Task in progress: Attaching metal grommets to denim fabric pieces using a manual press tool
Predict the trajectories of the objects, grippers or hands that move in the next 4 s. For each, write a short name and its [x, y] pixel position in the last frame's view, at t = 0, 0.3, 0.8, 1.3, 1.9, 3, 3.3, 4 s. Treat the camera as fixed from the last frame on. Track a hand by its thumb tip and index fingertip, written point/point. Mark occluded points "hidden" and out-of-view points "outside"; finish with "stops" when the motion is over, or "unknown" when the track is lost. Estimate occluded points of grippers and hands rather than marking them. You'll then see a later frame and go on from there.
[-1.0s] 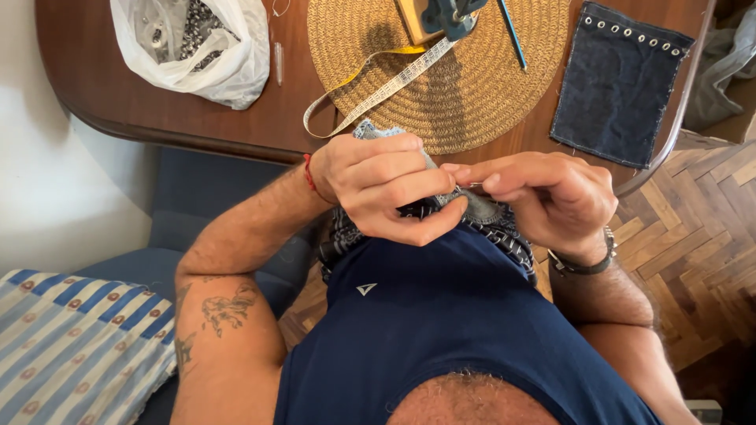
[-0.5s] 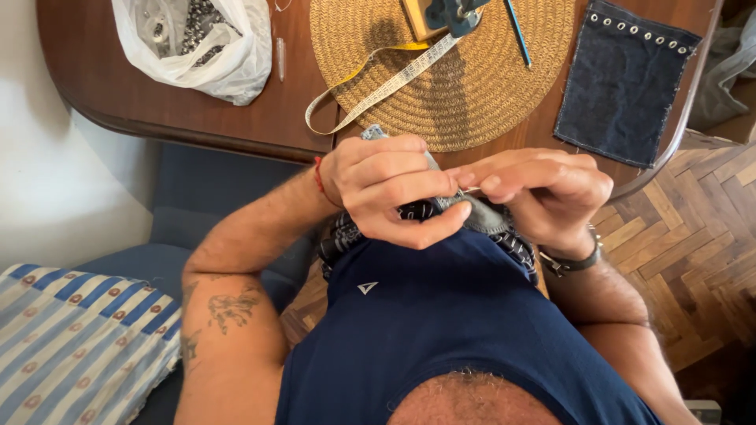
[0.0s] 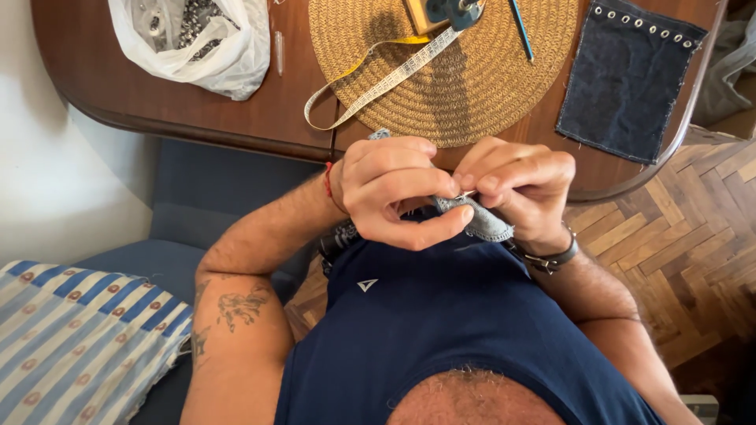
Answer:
light blue denim piece: [463, 215] [466, 220] [470, 182] [476, 149] [466, 160] [432, 173] [469, 143] [442, 133]
green-handled seam ripper: [470, 194] [483, 162] [500, 119] [514, 84] stops
left hand: [462, 201]/[464, 219] [455, 196]/[473, 216] [448, 178]/[468, 196] [466, 134]/[456, 126] [462, 144]/[460, 139] [462, 213]/[474, 115] [455, 106]/[449, 102] [455, 80]/[457, 72]
right hand: [488, 197]/[482, 192] [468, 203]/[471, 195] [501, 90]/[494, 76] [474, 130]/[478, 127] [458, 151]/[464, 145] [450, 218]/[470, 216] [484, 109]/[475, 110] [470, 93]/[461, 95]

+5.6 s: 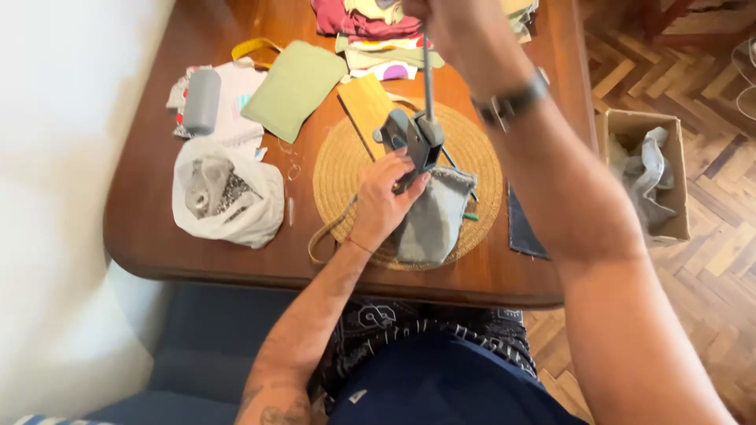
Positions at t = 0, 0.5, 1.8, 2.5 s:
manual grommet press with lever: [412, 138] [402, 161] [418, 142] [405, 140]
left hand: [429, 179]/[416, 171] [426, 205]/[417, 179] [395, 93]/[420, 126] [411, 195]/[413, 199]
right hand: [449, 22]/[450, 20] [578, 169]/[548, 188] [446, 33]/[441, 42] [442, 209]/[444, 200]

